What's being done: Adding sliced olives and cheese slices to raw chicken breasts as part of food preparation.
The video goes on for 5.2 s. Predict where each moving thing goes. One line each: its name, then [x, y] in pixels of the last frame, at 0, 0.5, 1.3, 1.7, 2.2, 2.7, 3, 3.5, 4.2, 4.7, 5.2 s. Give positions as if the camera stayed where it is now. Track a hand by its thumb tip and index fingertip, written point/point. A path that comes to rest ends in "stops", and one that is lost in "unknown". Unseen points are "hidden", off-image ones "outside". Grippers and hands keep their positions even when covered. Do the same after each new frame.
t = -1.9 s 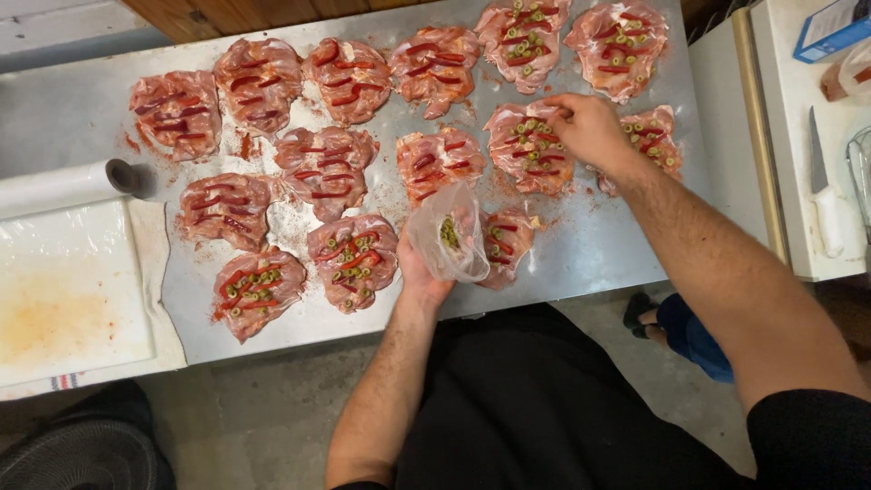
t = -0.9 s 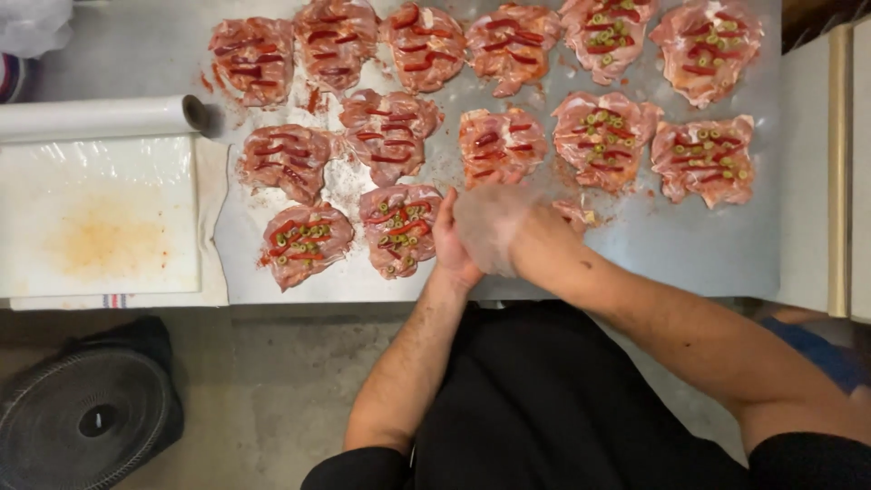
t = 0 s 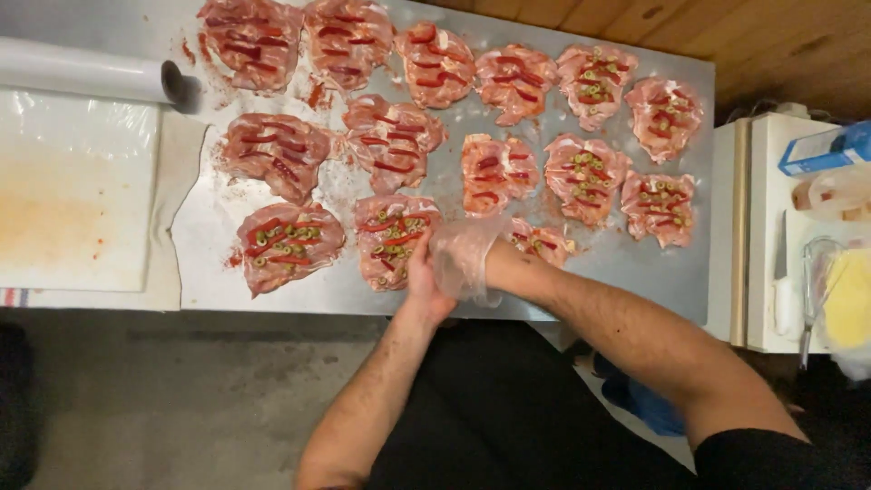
clear plastic olive bag: [465, 259] [457, 230] [435, 234] [437, 236] [436, 237] [438, 239] [435, 241] [436, 239] [440, 243] [441, 256] [464, 234]
handful of sliced green olives: hidden [506, 182] [518, 150] [507, 145] [505, 160] [499, 167] stops
left hand: [433, 229]/[459, 229] [424, 204]/[449, 203] [399, 214]/[433, 207] [402, 214]/[437, 207] [400, 214]/[435, 209] [401, 216]/[438, 211] [398, 217]/[435, 212] [399, 216]/[436, 211] [401, 207]/[443, 191] [407, 214]/[447, 208] [422, 203]/[456, 198]
right hand: [426, 264]/[416, 243] [496, 210]/[485, 192] [506, 167]/[503, 155] [498, 159]/[495, 146] [511, 167]/[506, 156] [510, 160]/[498, 146] [523, 165]/[509, 147] [531, 173]/[511, 159] [463, 242]/[464, 202] [476, 233]/[467, 211] [440, 235]/[429, 226]

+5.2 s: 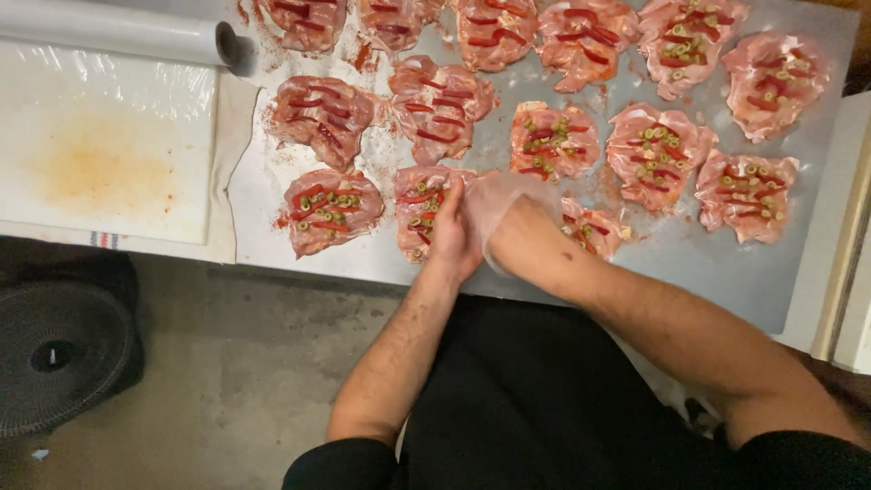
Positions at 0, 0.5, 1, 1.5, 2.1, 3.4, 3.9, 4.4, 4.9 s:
clear plastic olive bag: [501, 211] [502, 209] [497, 207] [504, 214] [504, 202] [500, 185] [504, 198] [505, 199] [495, 200]
handful of sliced green olives: hidden hidden hidden hidden hidden hidden hidden [531, 180] [606, 14]
left hand: [459, 176]/[497, 171] [468, 184]/[488, 181] [469, 171]/[491, 173] [478, 184]/[504, 186] [477, 180]/[497, 181] [467, 159]/[496, 156] [479, 168]/[504, 168] [476, 165]/[500, 164] [453, 171]/[486, 163]
right hand: [466, 216]/[456, 206] [462, 221]/[459, 212] [473, 242]/[477, 235] [484, 223]/[493, 219] [478, 233]/[494, 230] [481, 207]/[491, 202] [478, 220]/[490, 213] [515, 211]/[516, 194] [595, 33]/[589, 23]

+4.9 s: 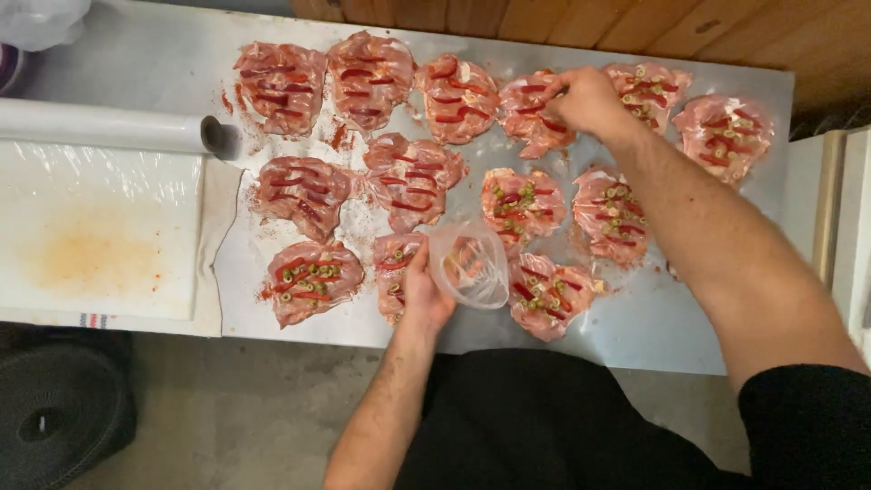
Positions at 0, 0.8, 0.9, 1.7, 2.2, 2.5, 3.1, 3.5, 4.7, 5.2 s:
clear plastic olive bag: [468, 264] [465, 256] [464, 257] [460, 260] [459, 265] [454, 265] [440, 266] [377, 286] [150, 183] [19, 32]
handful of sliced green olives: [558, 93] [546, 103] stops
left hand: [427, 239]/[458, 229] [427, 231]/[451, 219] [428, 230]/[453, 220] [421, 234]/[451, 225] [421, 240]/[448, 230] [420, 235]/[446, 227] [387, 222]/[435, 217] [335, 247]/[367, 234] [104, 212]/[120, 189] outside
right hand: [548, 111]/[542, 103] [562, 86]/[562, 83] [563, 84]/[569, 84] [558, 114]/[550, 114] [577, 101]/[550, 85] [594, 84]/[581, 65] [476, 283]/[469, 231] [393, 271]/[385, 250] [320, 264]/[319, 241] [342, 317]/[351, 294]

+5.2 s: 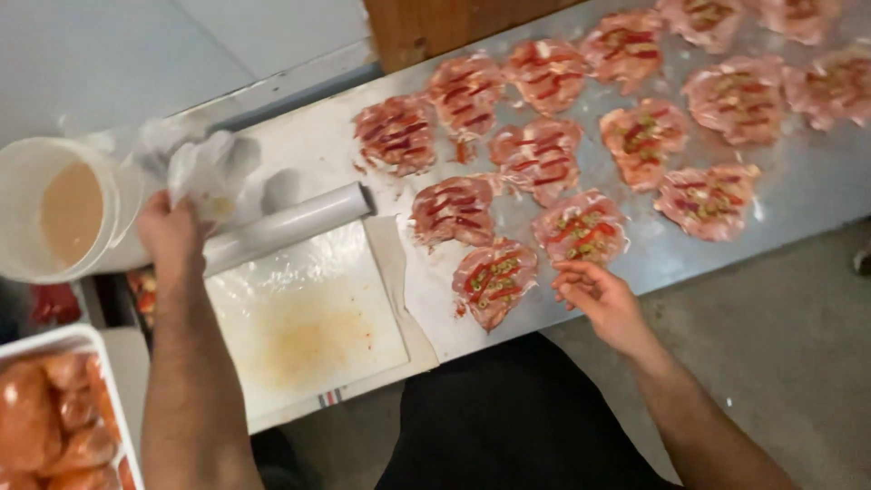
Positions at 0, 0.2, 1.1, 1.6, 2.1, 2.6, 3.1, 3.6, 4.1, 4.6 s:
clear plastic olive bag: [207, 180] [202, 164] [236, 184] stops
left hand: [187, 198]/[187, 188] [179, 185]/[185, 175] [262, 191]/[254, 179] [645, 323]/[640, 318] [740, 288]/[730, 288] [829, 189]/[824, 191] [810, 199]/[796, 199] [852, 219]/[829, 214] [850, 180]/[834, 168] outside
right hand: [563, 286]/[556, 266] [561, 318]/[555, 299] [580, 353]/[574, 339] [740, 356]/[735, 343] outside outside outside outside outside outside

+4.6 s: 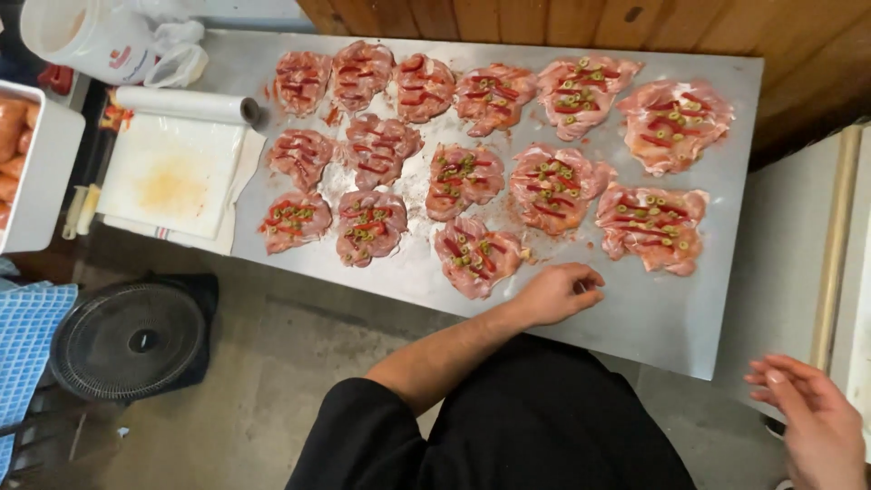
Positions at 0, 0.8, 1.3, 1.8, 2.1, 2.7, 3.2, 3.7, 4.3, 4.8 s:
stack of cheese slices on plastic sheet: outside outside outside outside outside outside outside outside [635, 308] [329, 335]
left hand: [600, 296]/[600, 287] [771, 364]/[775, 359] outside outside outside outside outside outside [536, 278]/[543, 271] [274, 337]/[285, 334]
right hand: [773, 371]/[771, 359] outside outside outside outside outside outside outside [609, 269]/[579, 272] [338, 288]/[330, 297]

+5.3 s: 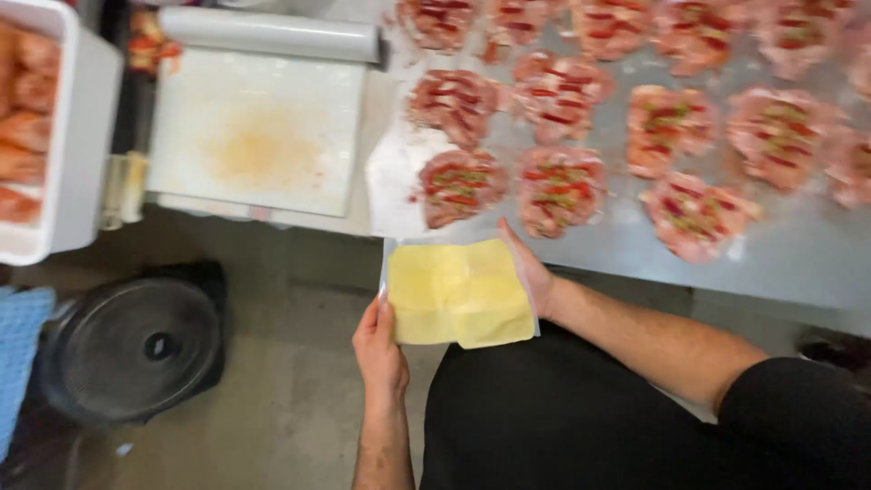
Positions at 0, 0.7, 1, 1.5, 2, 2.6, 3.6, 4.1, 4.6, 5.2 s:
stack of cheese slices on plastic sheet: [457, 291] [312, 171] [318, 155] [314, 147] stops
single yellow cheese slice: hidden hidden hidden hidden hidden hidden [271, 174] [269, 184] [254, 161] [341, 182]
left hand: [385, 302]/[387, 288] [245, 175]/[250, 166] [229, 158]/[230, 146] [319, 134]/[333, 125] [320, 127]/[326, 129] [297, 135]/[295, 130] [266, 193]/[267, 159] [256, 184]/[254, 175] [222, 153]/[225, 146] [312, 167]/[318, 162]
right hand: [536, 234]/[505, 244] [335, 147]/[339, 150] [362, 139]/[367, 127] [334, 173]/[336, 155] [338, 178]/[342, 161] [314, 166]/[320, 136] [265, 187]/[283, 164] [269, 192]/[275, 176] [275, 166]/[281, 162] [364, 184]/[373, 168]

